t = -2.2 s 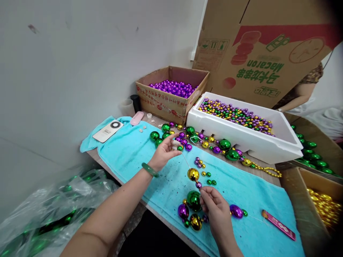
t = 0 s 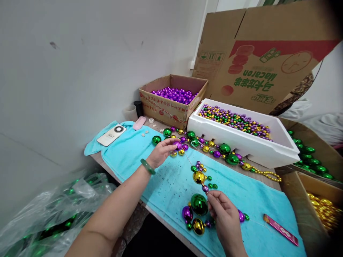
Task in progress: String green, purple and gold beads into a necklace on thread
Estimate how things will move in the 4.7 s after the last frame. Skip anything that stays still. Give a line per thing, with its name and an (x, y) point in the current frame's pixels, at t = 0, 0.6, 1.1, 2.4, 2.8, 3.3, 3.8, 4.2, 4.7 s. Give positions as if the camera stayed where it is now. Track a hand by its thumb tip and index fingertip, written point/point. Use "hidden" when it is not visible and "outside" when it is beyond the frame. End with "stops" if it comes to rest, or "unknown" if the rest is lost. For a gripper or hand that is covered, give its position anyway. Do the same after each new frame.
green, purple and gold bead strand: (198, 207) (198, 205) (197, 204) (203, 204) (200, 205) (197, 205) (198, 214) (206, 216) (224, 238)
long beading needle: (191, 163) (189, 166) (191, 169) (201, 176) (193, 165) (192, 165) (192, 140) (205, 111) (222, 111)
medium purple bead: (177, 145) (184, 155) (186, 157) (194, 161) (189, 158) (189, 158) (190, 161) (189, 166) (200, 178)
small gold bead: hidden hidden hidden (197, 154) (185, 143) (185, 146) (193, 156) (199, 164) (207, 173)
left hand: (178, 147)/(180, 140) (185, 160)/(187, 150) (188, 163)/(191, 152) (199, 155)/(201, 154) (184, 142)/(189, 140) (186, 148)/(186, 143) (198, 135)/(196, 136) (208, 113)/(209, 115) (209, 165)/(208, 162)
right hand: (207, 193)/(207, 198) (204, 192)/(204, 196) (203, 193)/(202, 195) (209, 197)/(207, 201) (207, 194)/(205, 198) (204, 193)/(203, 195) (198, 176)/(198, 169) (193, 154)/(189, 155) (205, 154)/(205, 158)

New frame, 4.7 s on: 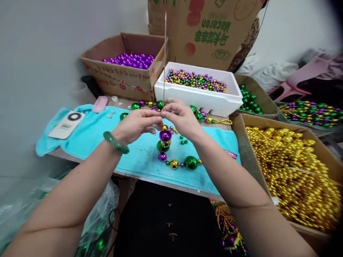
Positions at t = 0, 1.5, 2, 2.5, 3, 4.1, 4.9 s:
green, purple and gold bead strand: (167, 161) (185, 144) (184, 148) (179, 146) stops
long beading needle: (165, 61) (147, 24) (142, 84) (201, 137) (172, 126) (168, 145) (176, 144)
medium purple bead: (165, 136) (145, 124) (144, 138) (151, 151) stops
small gold bead: (165, 128) hidden (141, 136) (150, 145) (160, 154) stops
large green bead: hidden (134, 124) (134, 124) (134, 124) (134, 124) (149, 125) (163, 127)
left hand: (166, 120)/(167, 119) (101, 76)/(105, 78) (124, 105)/(125, 105) (177, 139)/(177, 144) (137, 130)/(137, 120) (146, 118)/(148, 122) (162, 127)/(164, 118)
right hand: (163, 113)/(164, 117) (236, 145)/(236, 146) (232, 140)/(229, 141) (177, 140)/(175, 140) (171, 146)/(170, 145) (175, 155)/(173, 155) (182, 152)/(180, 153)

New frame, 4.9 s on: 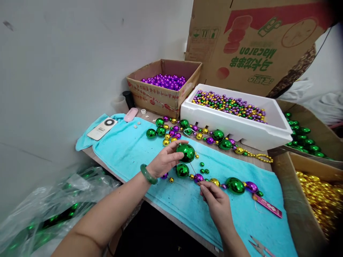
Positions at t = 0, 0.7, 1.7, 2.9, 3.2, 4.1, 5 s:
long beading needle: (195, 172) (186, 179) (198, 164) (190, 157) (188, 159) (191, 162) (197, 169)
large green bead: (185, 153) (196, 193) (204, 175) (199, 176) (197, 177) (199, 179) (199, 184)
small light purple bead: hidden (190, 149) (188, 141) (193, 164) (190, 164) (193, 166) (196, 171)
medium gold bead: (166, 143) (166, 143) hidden (166, 143) (177, 143) (188, 149) (196, 163)
left hand: (184, 153)/(187, 142) (190, 150)/(192, 150) (186, 140)/(190, 139) (169, 148)/(169, 143) (177, 138)/(181, 142) (190, 149)/(190, 146) (198, 153)/(203, 155)
right hand: (201, 185)/(198, 184) (204, 202)/(203, 211) (210, 189)/(208, 191) (205, 187)/(203, 191) (203, 189)/(202, 192) (203, 188)/(203, 189) (204, 192)/(202, 186)

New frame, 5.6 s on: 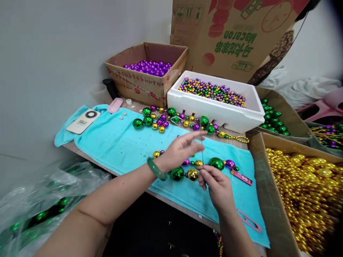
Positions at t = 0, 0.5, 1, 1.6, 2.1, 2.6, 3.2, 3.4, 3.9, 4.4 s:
green, purple and gold bead strand: (186, 163) (184, 159) stops
long beading needle: (203, 151) (241, 181) hidden hidden (196, 152) (192, 153) (191, 151) (192, 144) (192, 146) (194, 148)
large green bead: (177, 173) (173, 169) (162, 167) (148, 165) stops
small green bead: hidden (188, 149) (188, 149) (189, 148) (185, 131) (176, 129) (179, 131) (193, 147) (199, 160) (202, 160)
medium purple bead: hidden hidden hidden hidden hidden (166, 123) (166, 123) (166, 123) (166, 121) (180, 127)
left hand: (206, 153)/(210, 140) (179, 173)/(182, 164) (156, 165)/(159, 157) (186, 147)/(187, 150) (186, 132)/(188, 130) (173, 128)/(179, 128) (180, 132)/(179, 130) (179, 134)/(179, 133) (172, 129)/(173, 126) (178, 127)/(183, 125)
right hand: (201, 170)/(196, 169) (263, 178)/(258, 174) unknown

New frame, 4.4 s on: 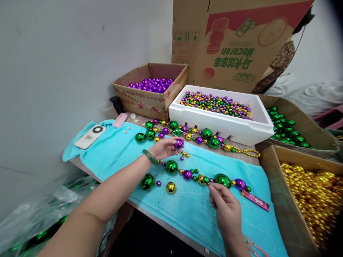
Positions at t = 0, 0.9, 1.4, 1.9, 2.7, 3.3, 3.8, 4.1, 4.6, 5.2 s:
long beading needle: (196, 166) (196, 168) (196, 168) (196, 168) (196, 169) (197, 168) (201, 159) (200, 160) (196, 161) (193, 161)
medium purple bead: (178, 143) (176, 147) (176, 146) (176, 148) (182, 152) (182, 150) (207, 171) (207, 171) (203, 171) (199, 171)
small gold bead: hidden (187, 156) (187, 156) (187, 156) (187, 156) (187, 156) (187, 156) (189, 154) (185, 144) (185, 146)
left hand: (177, 143)/(184, 140) (177, 149)/(180, 142) (176, 148)/(180, 142) (178, 151)/(178, 143) (184, 153)/(184, 147) (185, 151)/(185, 146) (188, 155)/(191, 156) (191, 159)/(193, 160) (183, 143)/(187, 141) (186, 153)/(189, 142)

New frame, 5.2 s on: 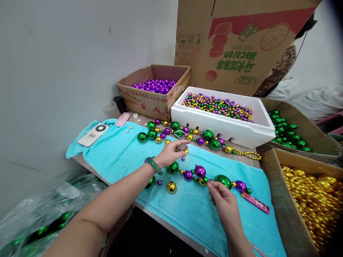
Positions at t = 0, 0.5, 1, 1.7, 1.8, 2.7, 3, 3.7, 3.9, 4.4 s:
long beading needle: (195, 161) (195, 155) (186, 161) (180, 160) (180, 160) (187, 168) (191, 171) (208, 184) (205, 183) (198, 181)
small green bead: (205, 180) (204, 180) (201, 183) (195, 181) (195, 181) (195, 183) (197, 185) hidden hidden hidden
medium purple bead: (200, 171) (202, 171) (196, 175) (189, 173) (189, 173) (191, 174) (194, 176) (188, 194) (185, 198) (179, 210)
small gold bead: (187, 146) (197, 161) (188, 166) (181, 164) (181, 164) (185, 166) (188, 168) hidden hidden hidden
large green bead: (142, 137) (142, 137) (145, 138) (167, 144) (167, 144) (179, 154) (183, 157) (195, 182) (192, 186) (185, 196)
left hand: (188, 154)/(191, 143) (179, 149)/(180, 146) (150, 135)/(148, 135) (166, 139)/(169, 141) (166, 140)/(169, 141) (184, 160)/(177, 147) (188, 167)/(183, 150) (202, 172)/(209, 176) (214, 186)/(222, 189) (215, 168)/(224, 173)
right hand: (207, 183)/(208, 187) (205, 184)/(204, 186) (201, 185)/(201, 187) (197, 185)/(196, 186) (197, 186)/(196, 186) (196, 188)/(197, 190) (198, 189)/(200, 191) (209, 189)/(208, 179) (209, 192)/(206, 185) (201, 191)/(196, 184)

